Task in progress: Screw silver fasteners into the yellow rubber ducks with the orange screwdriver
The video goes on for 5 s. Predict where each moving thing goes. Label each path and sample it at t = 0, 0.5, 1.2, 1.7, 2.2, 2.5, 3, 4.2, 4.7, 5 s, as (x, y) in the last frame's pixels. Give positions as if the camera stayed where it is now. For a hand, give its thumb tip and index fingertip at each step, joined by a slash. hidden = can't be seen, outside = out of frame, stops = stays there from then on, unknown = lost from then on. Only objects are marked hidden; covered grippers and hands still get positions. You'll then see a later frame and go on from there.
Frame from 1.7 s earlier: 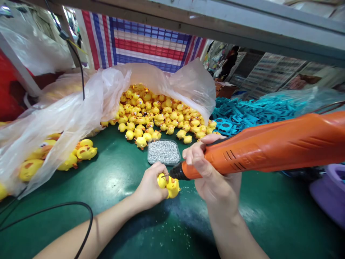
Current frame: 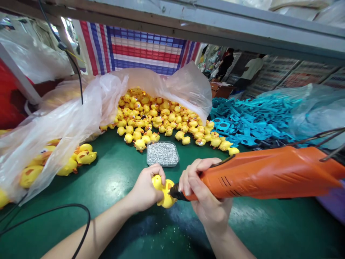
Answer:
orange electric screwdriver: (256, 175) (263, 165) (256, 112) (256, 112) (256, 112) (256, 112) (256, 112) (256, 112) (224, 134) (219, 141)
yellow rubber duck: (164, 191) (147, 222) hidden hidden hidden hidden hidden hidden hidden hidden
yellow rubber duck: (141, 145) (141, 145) (147, 141) (134, 157) (155, 174) (154, 173) (153, 173) (153, 177) (159, 185) (157, 183)
left hand: (158, 196)/(160, 186) (132, 235)/(144, 213) (141, 144)/(144, 143) (137, 154)/(138, 150) (157, 170)/(154, 159) (155, 173)/(151, 166) (158, 172)/(149, 163) (153, 183)/(150, 170) (158, 190)/(156, 177) (160, 190)/(157, 176)
right hand: (187, 174)/(199, 170) (232, 201)/(213, 164) (166, 156)/(165, 155) (168, 149)/(166, 152) (156, 154)/(156, 156) (147, 168)/(147, 171) (150, 167)/(148, 165) (258, 113)/(268, 104) (205, 140)/(196, 132) (193, 151)/(187, 140)

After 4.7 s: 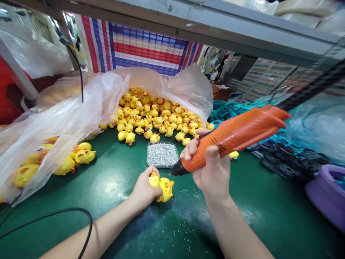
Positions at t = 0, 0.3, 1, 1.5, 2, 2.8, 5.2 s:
orange electric screwdriver: (232, 138) (228, 145) (225, 149) (249, 170) (251, 191) (263, 200) (262, 132)
yellow rubber duck: (162, 188) (163, 187) (164, 193) (159, 186) (157, 189) (158, 201) hidden
left hand: (159, 192)/(157, 179) (161, 192)/(158, 178) (162, 195)/(159, 179) (156, 188)/(154, 175) (153, 194)/(152, 179) (153, 201)/(155, 185) (134, 150)/(130, 144)
right hand: (214, 144)/(202, 135) (202, 155)/(193, 143) (190, 159)/(192, 147) (204, 173)/(203, 158) (200, 190)/(198, 175) (196, 195)/(192, 179) unknown

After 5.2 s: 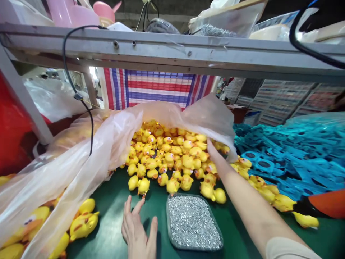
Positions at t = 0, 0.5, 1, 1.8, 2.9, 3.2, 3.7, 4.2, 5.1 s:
yellow rubber duck: (140, 185) (140, 185) (140, 185) (145, 221) outside outside outside outside outside
left hand: (147, 213)/(141, 200) (149, 216)/(142, 199) (158, 222)/(144, 202) (143, 248)/(139, 222) outside outside outside outside outside

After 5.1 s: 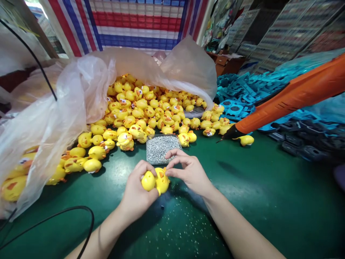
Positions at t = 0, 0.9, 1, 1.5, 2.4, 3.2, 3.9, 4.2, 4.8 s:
orange electric screwdriver: (291, 99) (291, 99) (341, 109) hidden hidden (321, 212) (266, 174) (312, 129) (319, 140)
yellow rubber duck: (156, 181) (159, 182) (161, 183) (166, 193) (161, 206) (159, 193) (161, 222) outside hidden
left hand: (154, 189)/(155, 180) (156, 191)/(154, 183) (157, 193)/(156, 182) (162, 203)/(161, 188) (166, 207)/(165, 196) (154, 201)/(153, 189) (155, 223)/(159, 204) outside (122, 149)/(133, 139)
right hand: (162, 175)/(165, 173) (302, 141)/outside (283, 129)/(333, 101) (242, 184)/(213, 131) (179, 226)/(180, 186) unknown

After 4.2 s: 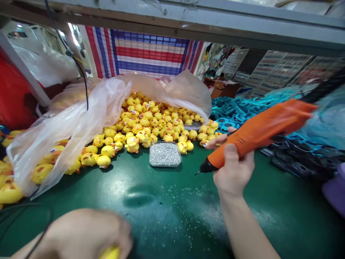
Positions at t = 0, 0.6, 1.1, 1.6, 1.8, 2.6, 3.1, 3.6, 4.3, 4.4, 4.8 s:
orange electric screwdriver: (258, 133) (268, 142) (268, 142) (268, 142) (268, 142) (268, 142) (268, 142) (268, 142) (268, 142) (268, 142) (239, 138)
yellow rubber duck: (143, 138) (143, 138) (138, 143) (149, 166) (150, 167) (154, 170) (150, 167) (145, 162) (159, 175) (162, 178) (168, 187)
left hand: (118, 251)/(131, 238) (130, 149)/(139, 142) (136, 155)/(142, 147) (149, 169)/(150, 160) (150, 171)/(151, 161) (152, 174)/(151, 162) (149, 171)/(147, 160) (147, 166)/(142, 156) (156, 180)/(154, 167) (159, 184)/(157, 170) (165, 193)/(164, 179)
right hand: (232, 146)/(235, 137) (164, 153)/(164, 156) (167, 147)/(167, 148) (152, 157)/(150, 157) (149, 161)/(149, 161) (169, 155)/(170, 158) (160, 153)/(159, 153) (150, 163)/(149, 163) (230, 134)/(288, 116) (245, 131)/(306, 109) (204, 149)/(205, 137)

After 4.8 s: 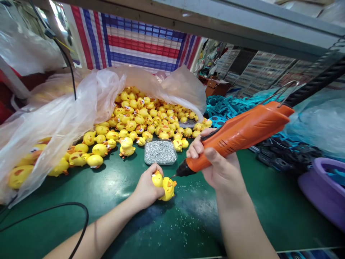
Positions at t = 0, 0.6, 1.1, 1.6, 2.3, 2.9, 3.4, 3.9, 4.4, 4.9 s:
orange electric screwdriver: (237, 137) (222, 152) (250, 145) (242, 165) (233, 154) (263, 113) stops
yellow rubber duck: (164, 186) (165, 192) (160, 186) (157, 182) (161, 197) hidden hidden hidden hidden hidden
yellow rubber duck: (127, 147) (127, 147) (127, 147) (127, 147) (127, 147) (127, 147) (126, 147) (143, 163) (145, 168) (138, 158)
left hand: (161, 192)/(160, 177) (164, 195)/(162, 177) (159, 189)/(158, 175) (155, 184)/(153, 171) (157, 197)/(161, 181) (128, 179)/(124, 174) (131, 151)/(128, 143) (140, 169)/(142, 157) (145, 172)/(145, 162) (138, 164)/(136, 152)
right hand: (206, 149)/(205, 136) (168, 160)/(176, 158) (184, 153)/(198, 141) (179, 165)/(195, 156) (193, 164)/(201, 151) (162, 150)/(159, 147) (157, 146)/(157, 148) (149, 145)/(151, 147) (139, 162)/(140, 158) (146, 153)/(146, 151)

